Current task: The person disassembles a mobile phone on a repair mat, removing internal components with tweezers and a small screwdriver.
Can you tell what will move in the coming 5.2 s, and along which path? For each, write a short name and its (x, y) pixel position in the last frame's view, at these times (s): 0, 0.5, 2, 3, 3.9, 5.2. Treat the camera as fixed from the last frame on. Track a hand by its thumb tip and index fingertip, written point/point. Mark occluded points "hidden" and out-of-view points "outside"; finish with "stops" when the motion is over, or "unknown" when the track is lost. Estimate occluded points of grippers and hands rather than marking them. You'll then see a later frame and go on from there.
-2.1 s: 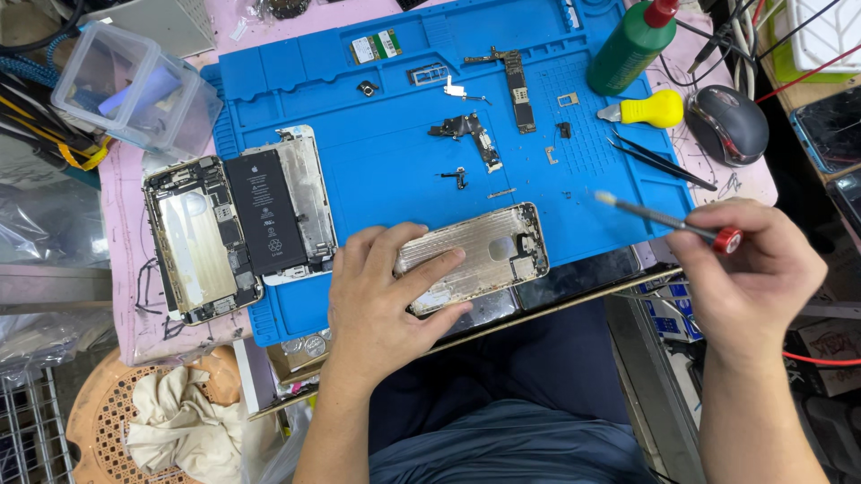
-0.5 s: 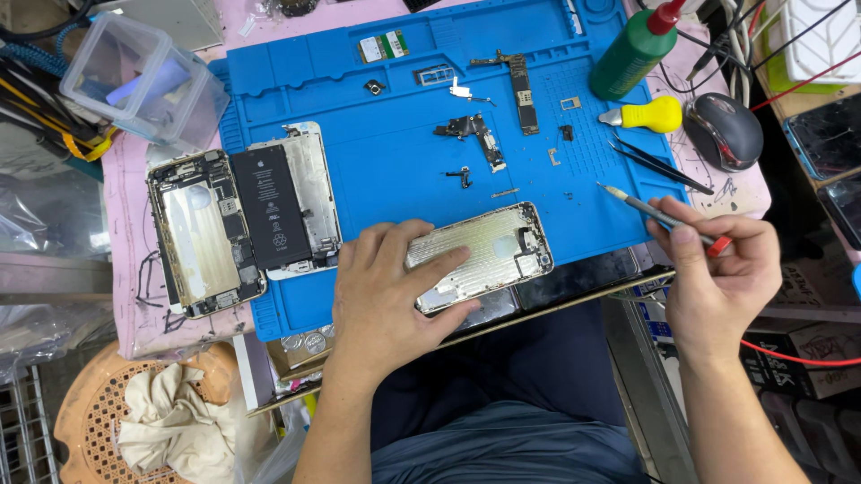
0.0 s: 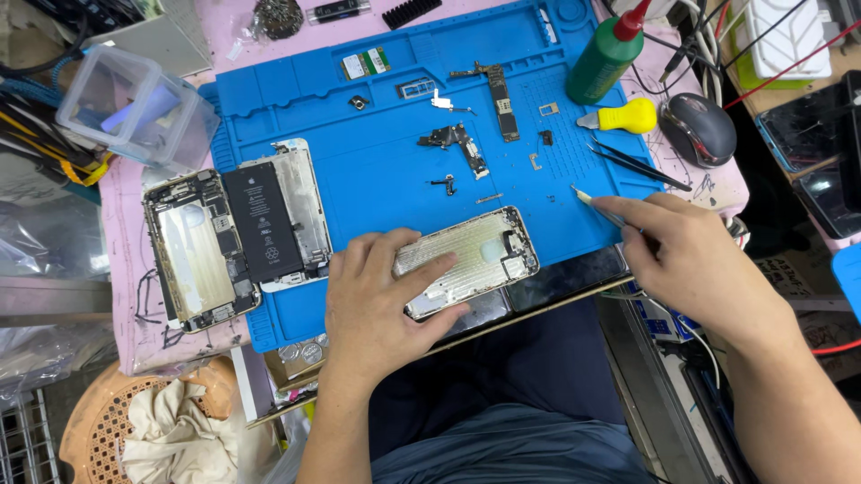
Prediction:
small screwdriver with red cap: (612, 216) hidden hidden (606, 180) (651, 169) (627, 186)
right hand: (625, 233)/(596, 199) (606, 233)/(580, 183) (594, 190)/(595, 185) (561, 175)/(572, 168) (666, 157)/(646, 119) (593, 188)/(596, 173)

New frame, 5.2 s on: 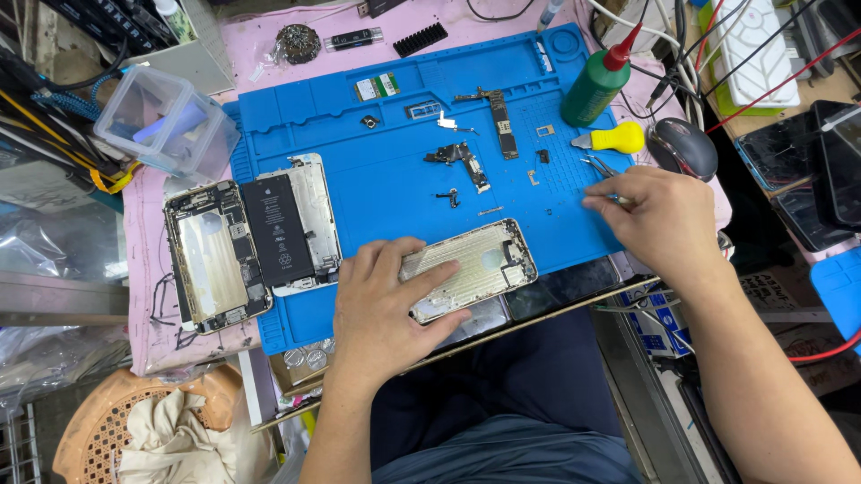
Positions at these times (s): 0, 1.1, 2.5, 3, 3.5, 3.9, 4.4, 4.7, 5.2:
small screwdriver with red cap: (620, 200) (613, 230) (577, 239) (569, 237) (550, 246) (551, 246) (539, 252) (538, 255) (574, 250)
right hand: (589, 202)/(591, 188) (619, 240)/(619, 218) (568, 243)/(572, 239) (544, 253)/(572, 224) (548, 273)/(532, 251) (551, 277)/(528, 241) (553, 254)/(543, 236) (555, 260)/(553, 245) (570, 268)/(552, 251)

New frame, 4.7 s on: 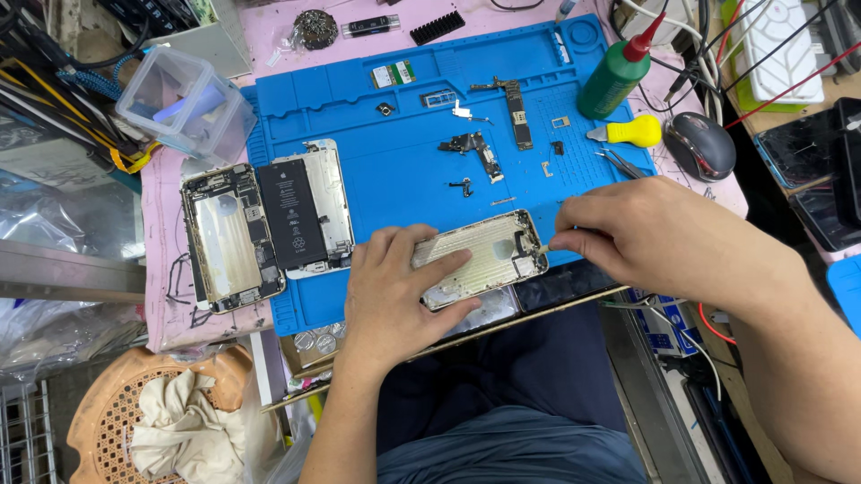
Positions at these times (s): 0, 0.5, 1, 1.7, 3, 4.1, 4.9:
small screwdriver with red cap: (552, 247) (590, 242) (655, 247) (625, 252) (563, 245) (575, 270) (539, 247)
right hand: (569, 253)/(567, 238) (585, 260)/(567, 243) (659, 248)/(670, 249) (623, 274)/(591, 213) (548, 251)/(519, 213) (566, 275)/(541, 253) (531, 260)/(535, 245)

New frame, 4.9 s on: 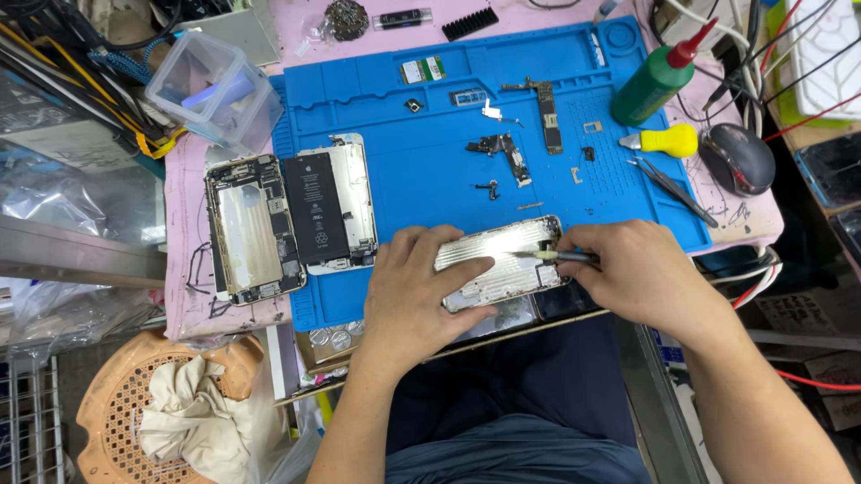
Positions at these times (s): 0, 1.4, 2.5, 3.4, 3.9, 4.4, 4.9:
small screwdriver with red cap: (568, 255) (569, 259) (595, 255) (549, 279) (547, 269) (567, 263) (658, 198)
right hand: (558, 268)/(563, 254) (565, 271)/(559, 255) (580, 265)/(581, 247) (559, 286)/(564, 261) (546, 278)/(567, 267) (562, 268)/(583, 256) (642, 207)/(645, 216)

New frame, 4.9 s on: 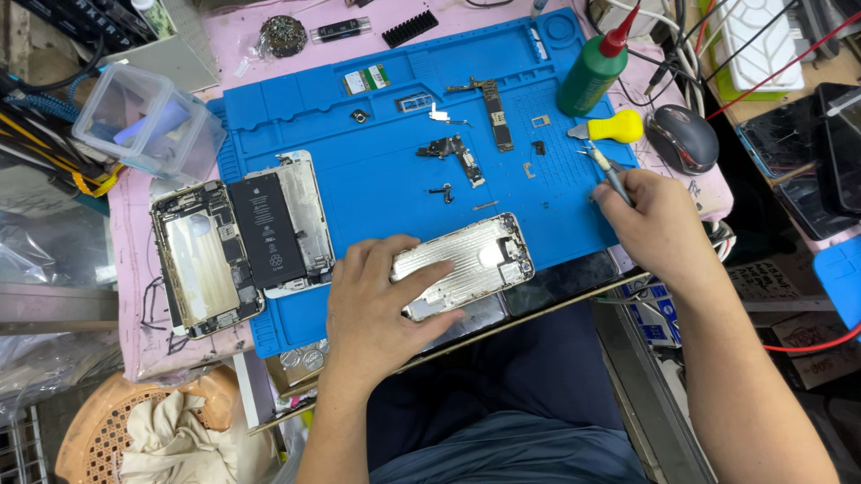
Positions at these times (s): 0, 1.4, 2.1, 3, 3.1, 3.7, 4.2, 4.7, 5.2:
small screwdriver with red cap: (615, 183) (560, 278) (568, 271) (527, 272) (525, 265) (534, 257) (530, 276) (527, 259) (535, 270)
tiny metal bracket: (581, 152) (590, 199) stops
right hand: (600, 193)/(605, 202) (573, 298)/(557, 275) (573, 285)/(567, 258) (537, 273)/(525, 255) (535, 267)/(522, 254) (531, 269)/(525, 241) (543, 278)/(522, 257) (527, 266)/(526, 252) (529, 273)/(530, 250)

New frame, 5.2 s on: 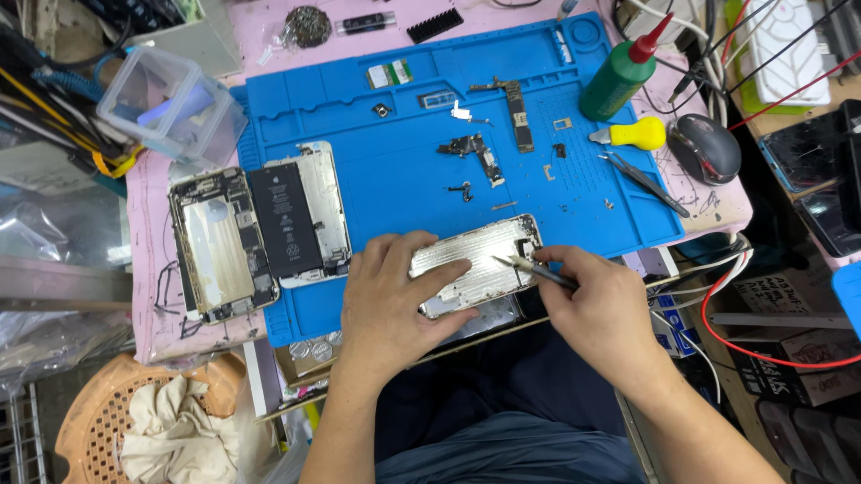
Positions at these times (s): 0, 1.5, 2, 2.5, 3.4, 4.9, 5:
small screwdriver with red cap: (549, 274) (584, 268) (554, 285) (558, 272) (607, 285) (566, 289) (565, 292)
right hand: (543, 278)/(545, 255) (559, 266)/(560, 263) (549, 284)/(545, 257) (545, 273)/(544, 261) (582, 282)/(583, 265) (574, 312)/(558, 278) (571, 311)/(557, 281)

